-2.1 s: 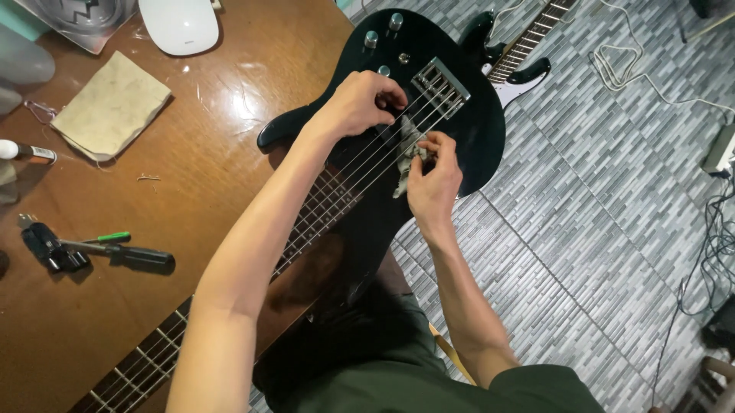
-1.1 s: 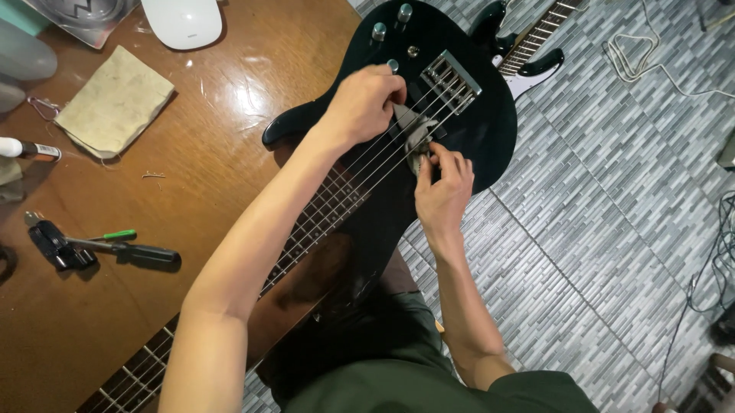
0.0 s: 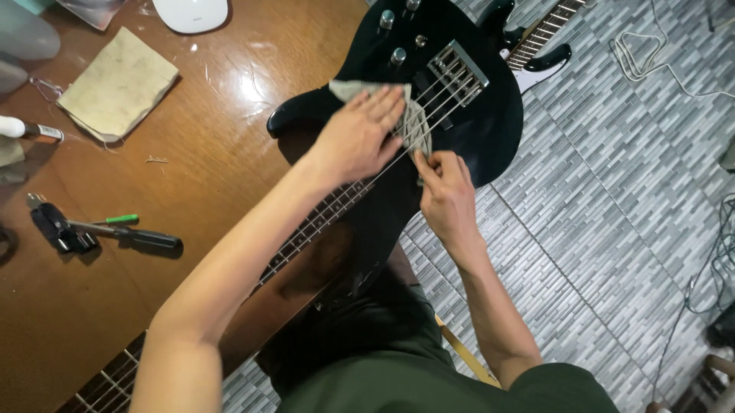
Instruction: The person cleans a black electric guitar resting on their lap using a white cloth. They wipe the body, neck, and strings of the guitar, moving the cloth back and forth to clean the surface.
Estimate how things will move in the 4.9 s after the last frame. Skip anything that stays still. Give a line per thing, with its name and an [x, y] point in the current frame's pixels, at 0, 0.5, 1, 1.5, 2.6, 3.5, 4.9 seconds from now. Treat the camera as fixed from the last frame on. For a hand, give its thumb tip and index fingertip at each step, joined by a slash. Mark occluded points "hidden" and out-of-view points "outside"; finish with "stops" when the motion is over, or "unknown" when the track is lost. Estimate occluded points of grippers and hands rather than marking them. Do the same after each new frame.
small grey-white cloth: [402, 109] [385, 99] [386, 99] [385, 98] [385, 100] [392, 100] [424, 91]
left hand: [403, 141]/[407, 103] [416, 157]/[416, 129] [404, 167]/[408, 121] [409, 172]/[404, 131] [402, 162]/[409, 125] [413, 171]/[415, 122] [410, 103]/[423, 88]
right hand: [426, 168]/[415, 153] [424, 160]/[418, 154] [405, 159]/[409, 142] [405, 155]/[414, 129] [407, 166]/[411, 147] [404, 178]/[423, 144] [460, 128]/[470, 111]

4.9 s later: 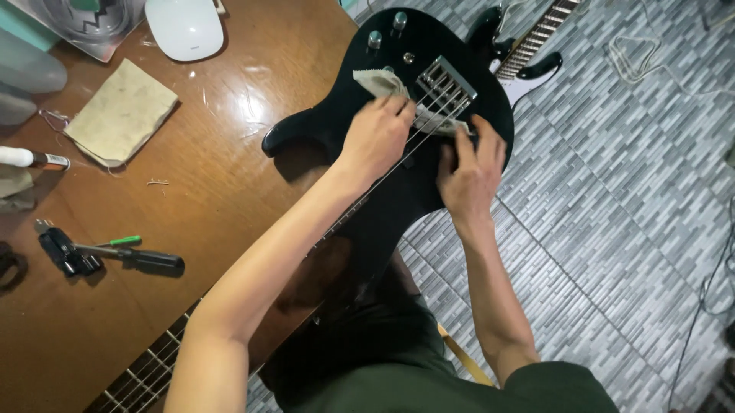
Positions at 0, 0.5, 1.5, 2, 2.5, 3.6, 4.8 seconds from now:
small grey-white cloth: [413, 106] [420, 115] [405, 83] [403, 78] [407, 80] [422, 100] [431, 122]
left hand: [401, 118]/[413, 103] [401, 98]/[411, 101] [413, 117]/[421, 96] [413, 116]/[416, 85] [416, 130]/[429, 110] [395, 104]/[415, 88] [385, 95]/[402, 88]
right hand: [450, 141]/[459, 124] [433, 143]/[433, 141] [428, 145]/[435, 120] [416, 129]/[423, 120] [434, 152]/[441, 136] [433, 148]/[438, 133] [459, 172]/[452, 158]

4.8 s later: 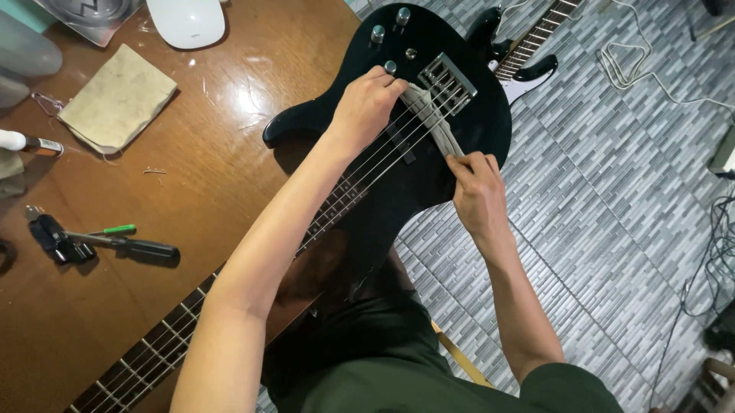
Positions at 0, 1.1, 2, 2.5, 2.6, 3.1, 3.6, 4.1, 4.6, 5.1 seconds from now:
small grey-white cloth: [431, 117] [427, 100] [448, 138] [436, 89] [465, 61] [433, 55] [451, 66] [450, 94] [384, 171] [475, 108]
left hand: [385, 90]/[402, 82] [416, 122]/[414, 86] [407, 223]/[415, 188] [271, 273]/[214, 247] [239, 293]/[180, 275] [212, 302]/[176, 294] [209, 297]/[177, 290] stops
right hand: [458, 167]/[451, 153] [435, 144]/[431, 128] [461, 138]/[460, 125] [447, 94]/[431, 89] [468, 59]/[465, 50] [441, 48]/[428, 48] [450, 71]/[446, 66] [467, 112]/[443, 103] [399, 192]/[376, 178] [476, 133]/[457, 117]

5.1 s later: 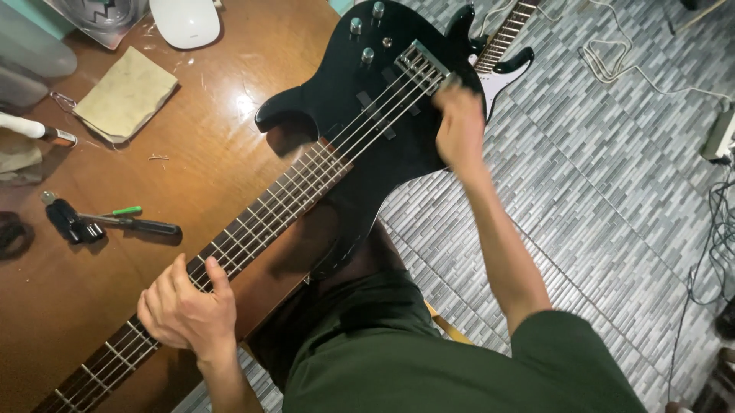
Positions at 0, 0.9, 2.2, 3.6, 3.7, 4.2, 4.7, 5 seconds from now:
small grey-white cloth: [449, 85] [456, 130] [379, 155] [413, 4] [397, 7] [335, 42] [351, 59] [367, 48]
black electric bass guitar: [361, 134] [361, 136] [355, 140] [373, 159] [375, 161] [370, 159] [369, 149] [369, 155]
left hand: [205, 258]/[180, 256] [257, 281]/[264, 274] [316, 261]/[326, 250] [217, 269]/[218, 270] [220, 273]/[221, 274] [221, 265]/[223, 268] [216, 253]/[217, 257] [215, 255]/[216, 260]
right hand: [452, 108]/[434, 95] [464, 146]/[451, 140] [396, 173]/[376, 164] [402, 1]/outside outside/[383, 0] [349, 49]/[348, 56] [367, 91]/[349, 81] [372, 38]/[374, 50]

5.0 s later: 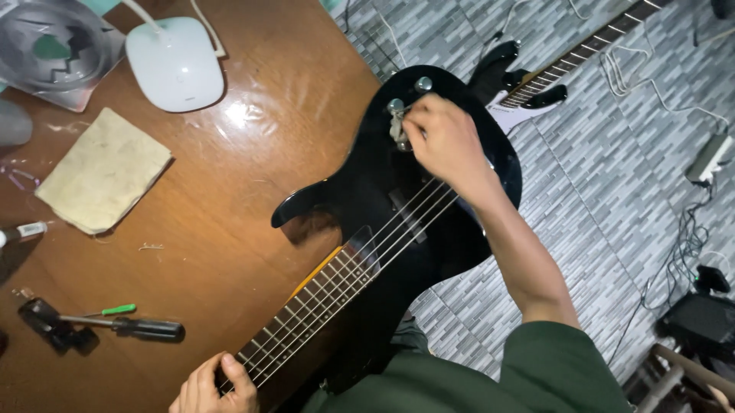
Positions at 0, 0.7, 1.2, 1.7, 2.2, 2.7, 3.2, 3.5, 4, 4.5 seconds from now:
small grey-white cloth: [399, 127] [470, 107] [512, 172] [515, 201] [448, 120] [435, 157] [421, 146] [395, 161] [342, 187] [347, 163]
black electric bass guitar: [387, 241] [381, 240] [370, 236] [365, 231] [377, 231] [383, 235] [382, 234] [381, 233] [391, 234] [387, 247]
right hand: [406, 121]/[405, 127] [475, 115]/[463, 115] [519, 167]/[523, 157] [513, 198]/[514, 193] [446, 133]/[445, 120] [445, 164]/[432, 163] [423, 169]/[412, 167] [395, 181]/[393, 170] [351, 186]/[353, 185] [358, 167]/[360, 165]

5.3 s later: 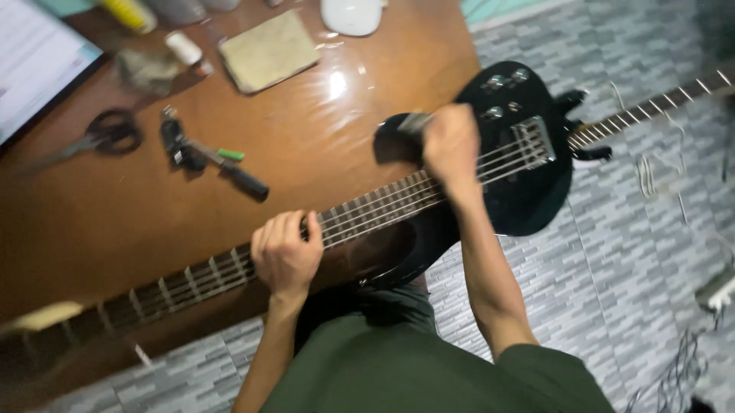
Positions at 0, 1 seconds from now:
black electric bass guitar: [469, 178] [413, 228]
left hand: [309, 213]/[304, 213] [217, 305]/[213, 305]
right hand: [436, 124]/[436, 126] [237, 159]/[254, 145]

